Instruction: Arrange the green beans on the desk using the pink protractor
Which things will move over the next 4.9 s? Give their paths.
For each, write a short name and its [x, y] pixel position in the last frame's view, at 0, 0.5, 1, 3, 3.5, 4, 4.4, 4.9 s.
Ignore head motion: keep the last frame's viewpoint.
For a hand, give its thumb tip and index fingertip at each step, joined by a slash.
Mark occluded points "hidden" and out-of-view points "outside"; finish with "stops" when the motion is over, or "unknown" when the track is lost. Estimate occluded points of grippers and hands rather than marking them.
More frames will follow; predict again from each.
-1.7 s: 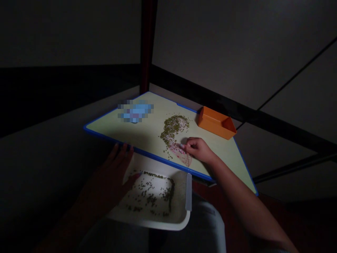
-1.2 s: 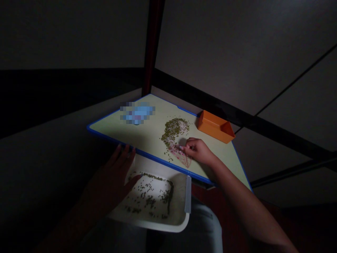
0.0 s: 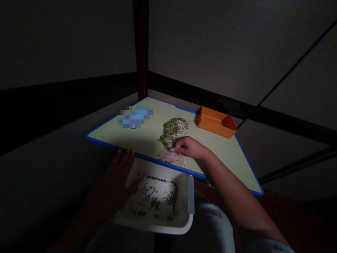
pink protractor: [172, 157] [173, 155] [172, 157] [176, 146] [189, 145] [193, 152] [192, 157] [193, 163]
right hand: [170, 151]/[180, 155] [172, 149]/[181, 153] [172, 150]/[180, 156] [176, 140]/[182, 145] [190, 138]/[196, 145] [192, 147]/[199, 151] [192, 152]/[198, 157] [191, 158]/[200, 161]

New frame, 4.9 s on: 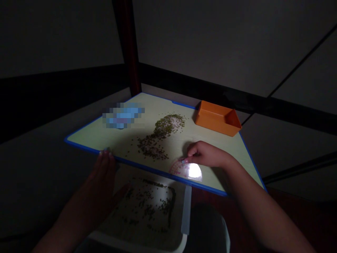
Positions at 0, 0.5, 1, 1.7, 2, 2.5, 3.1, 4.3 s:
pink protractor: [186, 169] [187, 171] [185, 161] [183, 161] [179, 162] [173, 163] [163, 160] [155, 156]
right hand: [184, 163]/[194, 167] [184, 165]/[194, 167] [184, 154]/[192, 159] [181, 157]/[191, 161] [177, 156]/[186, 162] [172, 155]/[183, 160] [161, 153]/[175, 158] [155, 149]/[168, 155]

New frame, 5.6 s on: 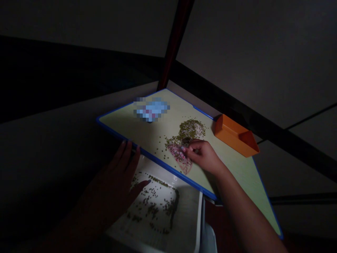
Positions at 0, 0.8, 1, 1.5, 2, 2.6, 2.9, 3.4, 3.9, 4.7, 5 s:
pink protractor: [181, 157] [179, 155] [180, 155] [179, 154] [180, 153] [176, 148] [174, 143] [171, 143] [170, 152] [172, 161] [180, 159]
pile of green beans: [187, 136] [187, 137] [187, 137] [187, 137] [186, 137] [187, 135] [187, 136] [189, 137] [191, 138] stops
left hand: [148, 183]/[140, 150] [148, 184]/[138, 150] [148, 184]/[138, 150] [148, 184]/[138, 151] [148, 185]/[138, 150] [148, 183]/[139, 150] [148, 183]/[138, 150] [145, 183]/[134, 149] [143, 181]/[131, 148] [137, 180]/[127, 147] [137, 180]/[126, 146]
right hand: [184, 150]/[190, 159] [182, 147]/[190, 157] [184, 148]/[191, 157] [182, 148]/[190, 157] [182, 145]/[189, 155] [178, 140]/[185, 149] [177, 137]/[182, 144] [174, 137]/[182, 144] [173, 147]/[180, 152] [175, 151]/[179, 159] [182, 151]/[183, 157]

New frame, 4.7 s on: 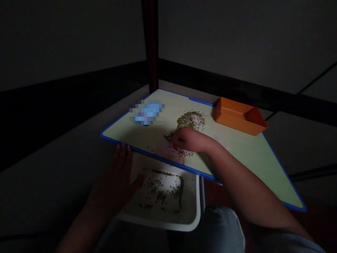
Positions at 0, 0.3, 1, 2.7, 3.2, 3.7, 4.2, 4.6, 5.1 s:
pink protractor: [171, 153] [177, 150] [161, 143] [202, 133] [202, 122] [197, 117] [190, 118] [186, 121] [188, 121]
white plastic tub: [159, 192] [159, 192] [159, 192] hidden hidden [167, 200] stops
right hand: [171, 144]/[177, 151] [177, 142]/[180, 148] [161, 137]/[168, 139] [201, 128]/[204, 132] [202, 116]/[203, 119] [197, 114]/[198, 115] [188, 118]/[191, 117] [185, 121]/[187, 120] [187, 119]/[189, 119]

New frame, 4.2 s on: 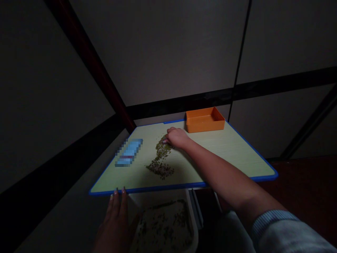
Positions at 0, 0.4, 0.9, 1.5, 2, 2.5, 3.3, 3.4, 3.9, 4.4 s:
pink protractor: [166, 141] [165, 144] [165, 144] [172, 140] [171, 142] [170, 142] [170, 142] [170, 142] [169, 143] [178, 144]
left hand: [136, 212]/[123, 193] [138, 212]/[125, 192] [139, 211]/[126, 193] [143, 213]/[130, 193] stops
right hand: [164, 142]/[168, 139] [162, 145]/[165, 143] [163, 143]/[167, 142] [170, 136]/[173, 136] [169, 139]/[173, 139] [170, 138]/[173, 139] [170, 139]/[174, 140] [170, 139]/[174, 140] [170, 140]/[174, 142] [179, 140]/[182, 142]

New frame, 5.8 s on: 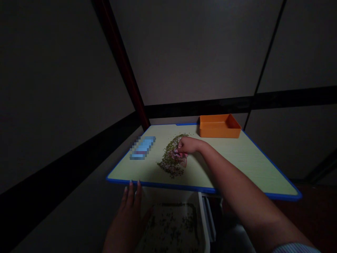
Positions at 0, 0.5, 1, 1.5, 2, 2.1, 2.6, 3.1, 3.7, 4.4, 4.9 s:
pink protractor: [179, 158] [182, 152] [183, 153] [182, 153] [183, 154] [183, 154] [185, 154] [183, 154] [184, 155] [184, 151] [181, 168]
right hand: [176, 152]/[181, 158] [182, 146]/[185, 151] [183, 146]/[185, 150] [181, 147]/[184, 151] [182, 150]/[186, 151] [182, 150]/[186, 151] [181, 148]/[186, 147] [185, 154]/[185, 151] [183, 160]/[185, 151] [181, 154]/[184, 152] [181, 172]/[181, 170]

